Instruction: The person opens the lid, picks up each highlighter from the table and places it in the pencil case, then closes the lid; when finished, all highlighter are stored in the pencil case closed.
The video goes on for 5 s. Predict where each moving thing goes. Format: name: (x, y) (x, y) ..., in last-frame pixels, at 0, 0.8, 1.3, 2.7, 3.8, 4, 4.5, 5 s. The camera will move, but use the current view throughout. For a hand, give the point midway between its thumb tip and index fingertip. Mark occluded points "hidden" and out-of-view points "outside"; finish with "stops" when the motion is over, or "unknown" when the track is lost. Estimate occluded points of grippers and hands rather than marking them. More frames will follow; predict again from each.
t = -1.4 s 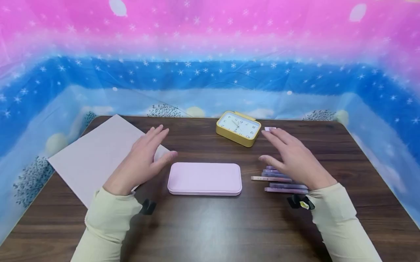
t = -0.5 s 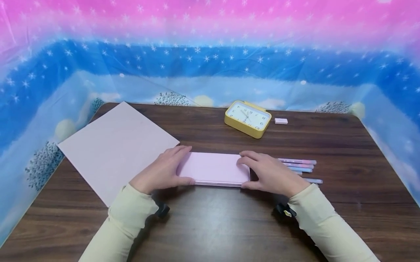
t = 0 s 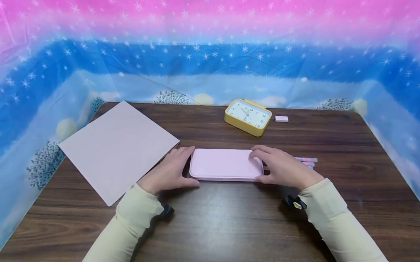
pink and lilac highlighter: (303, 159) (303, 159) (303, 159) (303, 159) (303, 159) (303, 159) (295, 155) (299, 146)
right hand: (247, 167) (243, 167) (244, 163) (267, 127) (306, 158) (305, 158) (305, 158) (313, 149)

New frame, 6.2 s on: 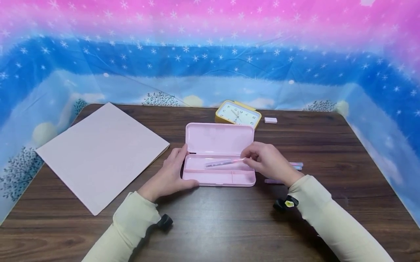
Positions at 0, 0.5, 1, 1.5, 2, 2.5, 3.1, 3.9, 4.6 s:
pink and lilac highlighter: (226, 162) (219, 167) stops
pink and lilac highlighter: (296, 164) (296, 164) (296, 164) (296, 164) (296, 164) (296, 164) (284, 161) (282, 154) (246, 146)
right hand: (237, 158) (231, 163) (231, 164) (262, 149) (293, 151) (293, 159) (290, 160) (290, 155) (256, 147)

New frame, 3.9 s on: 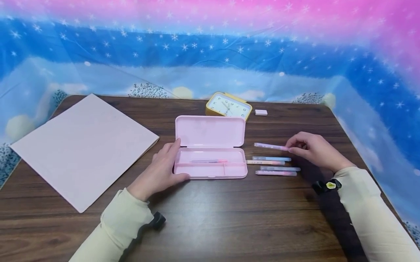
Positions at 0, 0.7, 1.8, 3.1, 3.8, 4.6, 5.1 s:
pink and lilac highlighter: (272, 147) (237, 140) (213, 159) stops
light blue highlighter: (272, 159) (272, 159) (272, 159) (272, 159) (272, 159) (274, 150) (253, 146)
right hand: (280, 148) (247, 141) (224, 156) (282, 141) (278, 156) (280, 151) (259, 145)

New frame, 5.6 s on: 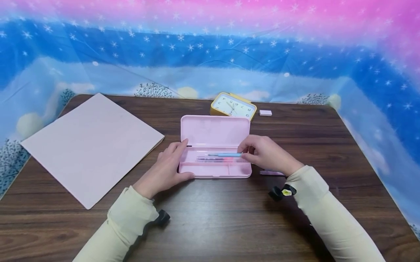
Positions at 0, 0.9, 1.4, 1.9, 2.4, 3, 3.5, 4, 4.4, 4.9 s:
light blue highlighter: (226, 155) (211, 172) stops
peach highlighter: (273, 162) (273, 162) (273, 162) (273, 162) (273, 162) (273, 162) (271, 161) (270, 160) (269, 153) (242, 146)
right hand: (235, 154) (215, 169) (216, 168) (241, 149) (268, 142) (277, 157) (274, 158) (275, 159) (274, 154) (250, 146)

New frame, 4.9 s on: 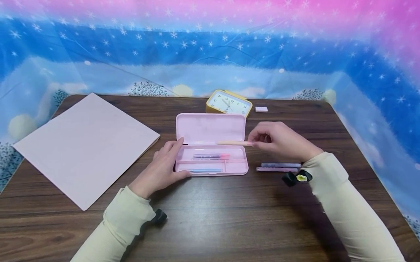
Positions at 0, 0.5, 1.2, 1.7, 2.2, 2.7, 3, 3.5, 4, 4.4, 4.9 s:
peach highlighter: (236, 143) (213, 154) (200, 166) stops
gray-blue highlighter: (281, 164) (281, 164) (281, 164) (281, 164) (281, 164) (281, 164) (281, 164) (281, 164) (279, 162) (277, 160) (276, 155)
right hand: (246, 143) (224, 150) (211, 163) (210, 163) (232, 149) (260, 147) (278, 153) (287, 161) (280, 160) (279, 160) (278, 156)

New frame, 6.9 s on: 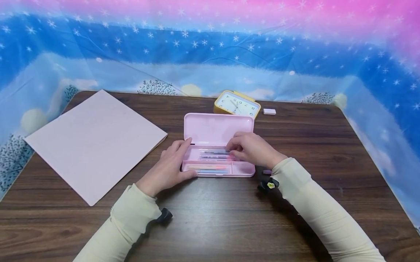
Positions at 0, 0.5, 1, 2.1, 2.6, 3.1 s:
pale pink highlighter: (268, 172) (268, 172) (268, 172) (284, 176) (284, 175) (275, 164)
right hand: (224, 152) (231, 149) (254, 147) (287, 175) (287, 174) (279, 163)

